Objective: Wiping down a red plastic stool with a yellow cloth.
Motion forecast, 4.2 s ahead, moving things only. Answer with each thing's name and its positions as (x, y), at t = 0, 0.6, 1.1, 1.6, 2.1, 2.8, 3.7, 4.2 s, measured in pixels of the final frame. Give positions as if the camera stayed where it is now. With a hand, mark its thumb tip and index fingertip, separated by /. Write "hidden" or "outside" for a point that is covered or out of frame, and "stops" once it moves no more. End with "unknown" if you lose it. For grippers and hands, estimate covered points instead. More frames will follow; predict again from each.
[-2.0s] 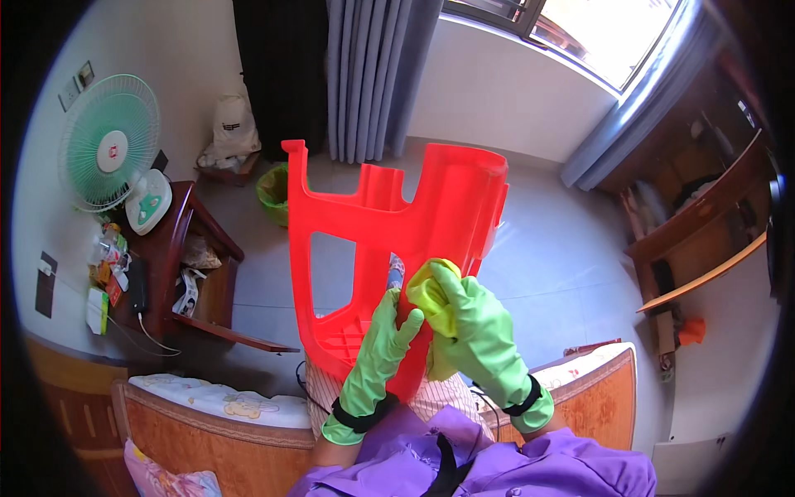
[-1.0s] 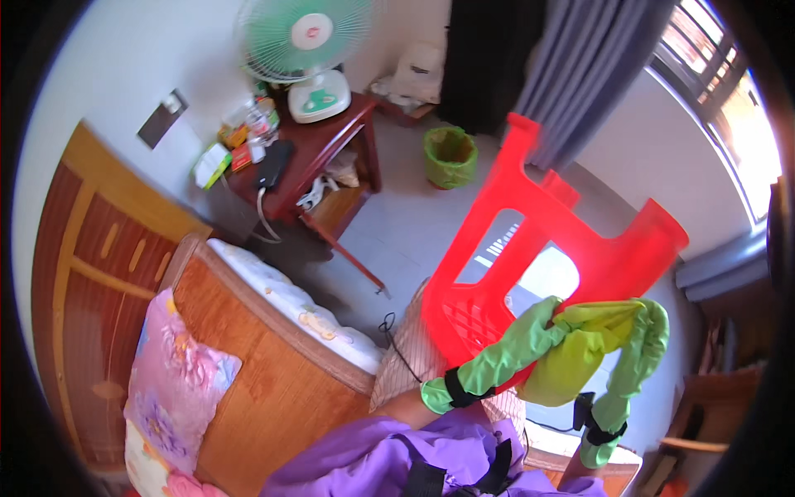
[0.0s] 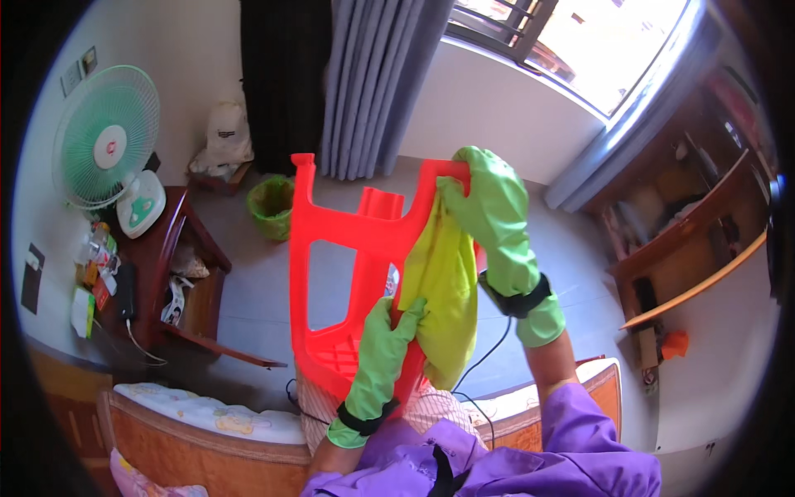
red plastic stool: (379, 255) (372, 263) (373, 262) (379, 271) (396, 265) (396, 261) (416, 269) (422, 276)
yellow cloth: (442, 292) (456, 293) (455, 294) (446, 305) (449, 313) (453, 290) (465, 294) (481, 272)
left hand: (419, 303)/(416, 302) (439, 297)/(428, 305) (440, 303)/(427, 309) (415, 303)/(417, 319) (419, 315)/(421, 323) (412, 305)/(409, 317) (385, 311)/(396, 317) (384, 324)/(394, 333)
right hand: (453, 177)/(466, 161) (471, 180)/(475, 162) (472, 184)/(470, 164) (465, 198)/(457, 170) (463, 229)/(467, 224) (454, 199)/(457, 191) (495, 226)/(498, 206) (499, 240)/(513, 216)

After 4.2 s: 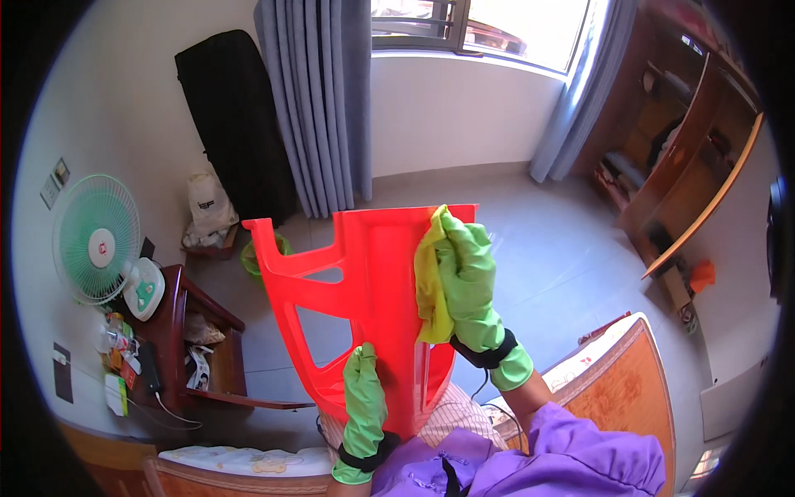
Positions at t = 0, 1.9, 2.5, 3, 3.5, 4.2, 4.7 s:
yellow cloth: (430, 280) (391, 251) (425, 268) (405, 311) (407, 354) (409, 336) (417, 325)
left hand: (364, 349)/(377, 355) (368, 344)/(380, 345) (365, 338)/(375, 338) (363, 345)/(368, 336) (365, 343)/(377, 338) (362, 342)/(370, 335) (368, 354)/(368, 346)
right hand: (442, 243)/(444, 215) (404, 223)/(391, 200) (429, 250)/(425, 225) (413, 287)/(408, 262) (409, 343)/(402, 330) (413, 312)/(410, 312) (428, 311)/(415, 299)

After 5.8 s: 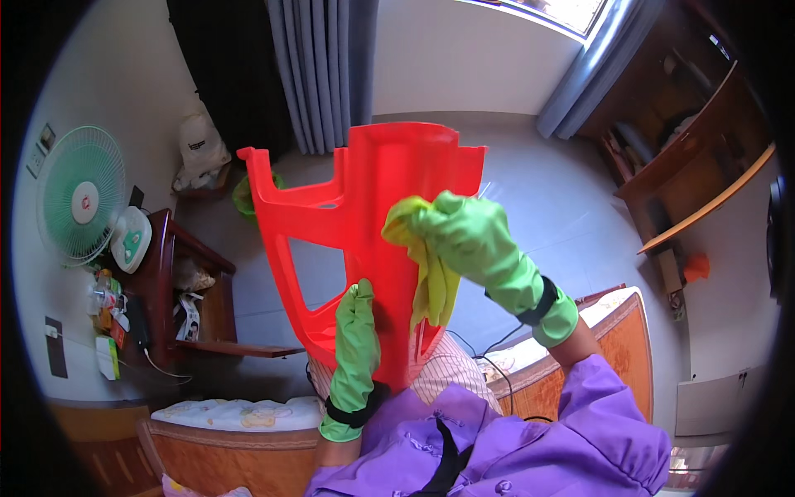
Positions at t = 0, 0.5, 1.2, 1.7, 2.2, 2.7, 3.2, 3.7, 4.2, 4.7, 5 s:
red plastic stool: (373, 242) (374, 243) (374, 244) (374, 244) (374, 243) (373, 243) (366, 234) (361, 230) (383, 234) (340, 234) (304, 234)
yellow cloth: (424, 255) (427, 258) (435, 237) (431, 240) (436, 235) (422, 265) (385, 245) (405, 294) (407, 338) (388, 319) (355, 258)
left hand: (363, 293)/(369, 284) (363, 292)/(371, 284) (360, 292)/(368, 283) (363, 285)/(375, 286) (362, 286)/(376, 289) (363, 291)/(371, 278) (343, 279)/(376, 273) (347, 281)/(394, 275) (335, 284)/(383, 281) (321, 289)/(327, 265) (284, 270)/(294, 247)
right hand: (427, 231)/(422, 221) (428, 235)/(423, 224) (427, 207)/(426, 193) (424, 214)/(425, 200) (427, 203)/(427, 188) (419, 225)/(416, 208) (404, 253)/(404, 246) (409, 262)/(409, 251) (385, 289)/(385, 280) (381, 294)/(389, 278) (337, 187)/(333, 174)

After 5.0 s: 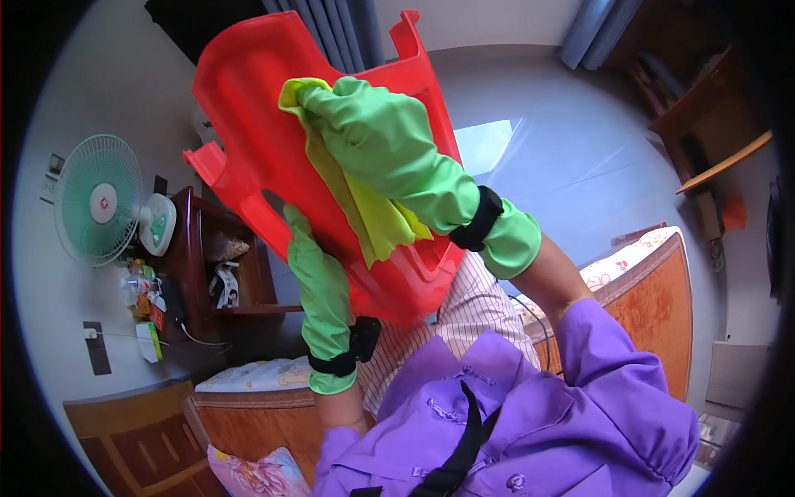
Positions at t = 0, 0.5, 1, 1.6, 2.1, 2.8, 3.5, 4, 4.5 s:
red plastic stool: (311, 180) (334, 162) (335, 160) (320, 169) (331, 155) (335, 165) (351, 187) (324, 206) (326, 200)
yellow cloth: (354, 193) (394, 213) (410, 224) (357, 174) (408, 222) (412, 243) (664, 143) (619, 152) (400, 224)
left hand: (292, 219)/(304, 195) (297, 187)/(304, 173) (291, 185)/(307, 177) (284, 189)/(304, 172) (299, 199)/(301, 181) (292, 195)/(314, 188) (264, 154)/(297, 142) (242, 183)/(280, 166) (259, 174)/(293, 157)
right hand: (324, 123)/(317, 110) (381, 244)/(379, 226) (400, 265)/(407, 259) (314, 113)/(327, 105) (402, 261)/(406, 257) (428, 279)/(413, 273) outside outside (401, 245)/(384, 223)

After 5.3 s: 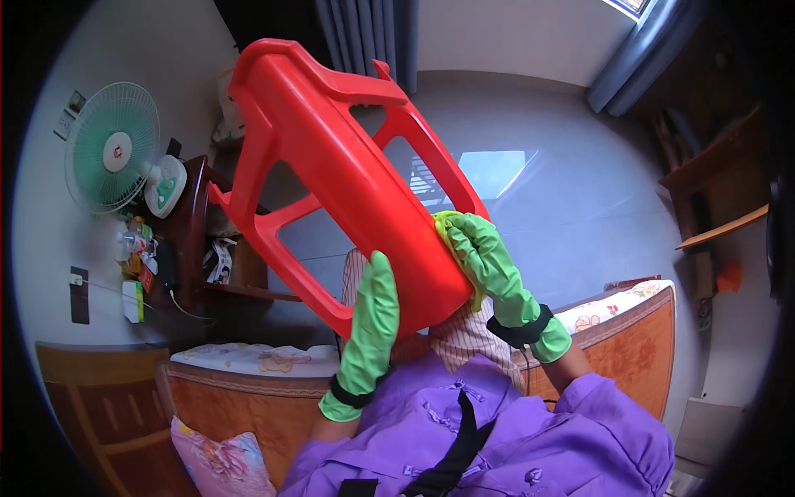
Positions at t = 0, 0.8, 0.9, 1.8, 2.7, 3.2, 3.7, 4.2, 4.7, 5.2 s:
red plastic stool: (358, 193) (354, 191) (359, 192) (351, 197) (347, 203) (347, 202) (342, 203) (356, 207) (352, 200) (338, 219)
yellow cloth: (450, 242) (461, 237) (466, 237) (407, 296) (402, 291) (391, 280) (408, 279) (384, 289) (444, 263) (583, 151)
left hand: (381, 263)/(391, 252) (344, 240)/(386, 255) (344, 252)/(378, 262) (364, 281)/(378, 294) (374, 300)/(390, 295) (356, 284)/(395, 287) (351, 281)/(393, 280) (352, 287)/(394, 288) (375, 284)/(387, 291) (354, 291)/(370, 307)
right hand: (451, 233)/(439, 228) (445, 192)/(437, 190) (449, 190)/(438, 186) (399, 314)/(398, 305) (405, 304)/(401, 294) (400, 297)/(397, 287) (404, 250)/(404, 242) (393, 306)/(394, 300) (465, 234)/(464, 223) (647, 110)/(630, 86)

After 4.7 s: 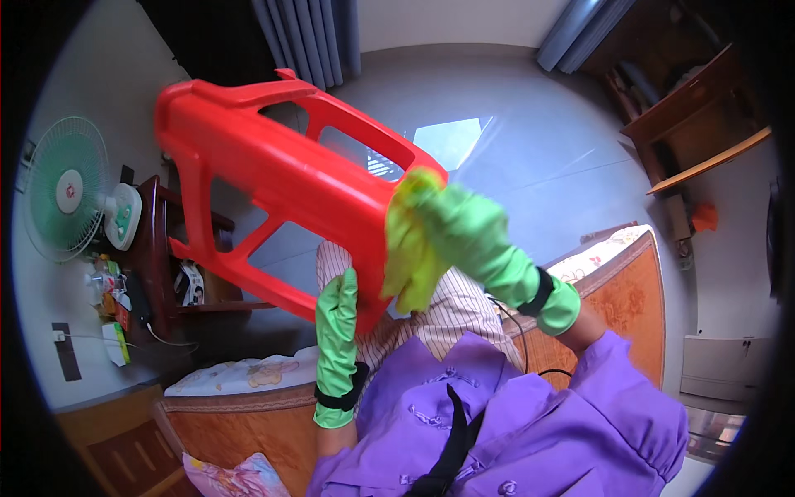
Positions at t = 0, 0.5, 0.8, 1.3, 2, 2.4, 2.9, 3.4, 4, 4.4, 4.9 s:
red plastic stool: (304, 193) (294, 215) (277, 211) (303, 198) (318, 186) (311, 192) (308, 186) (309, 190) (308, 195) (315, 184) (325, 183)
yellow cloth: (412, 242) (545, 101) (380, 201) (421, 190) (406, 195) (380, 223) (369, 235) (399, 211) (422, 207) (443, 207) (432, 198)
left hand: (344, 277)/(359, 282) (323, 289)/(344, 301) (339, 298)/(353, 315) (363, 333)/(342, 297) (289, 250)/(321, 237) (279, 262)/(318, 249) (280, 258)/(318, 240) (268, 262)/(313, 243) (274, 262)/(316, 241) (265, 272)/(294, 244) (265, 269)/(293, 240)
right hand: (430, 207)/(427, 195) (610, 52)/(588, 30) (432, 167)/(415, 132) (430, 186)/(411, 166) (432, 224)/(426, 176) (412, 246)/(391, 206) (388, 265)/(361, 208) (415, 235)/(389, 191) (443, 220)/(425, 187) (342, 265)/(332, 247) (451, 207)/(432, 182)

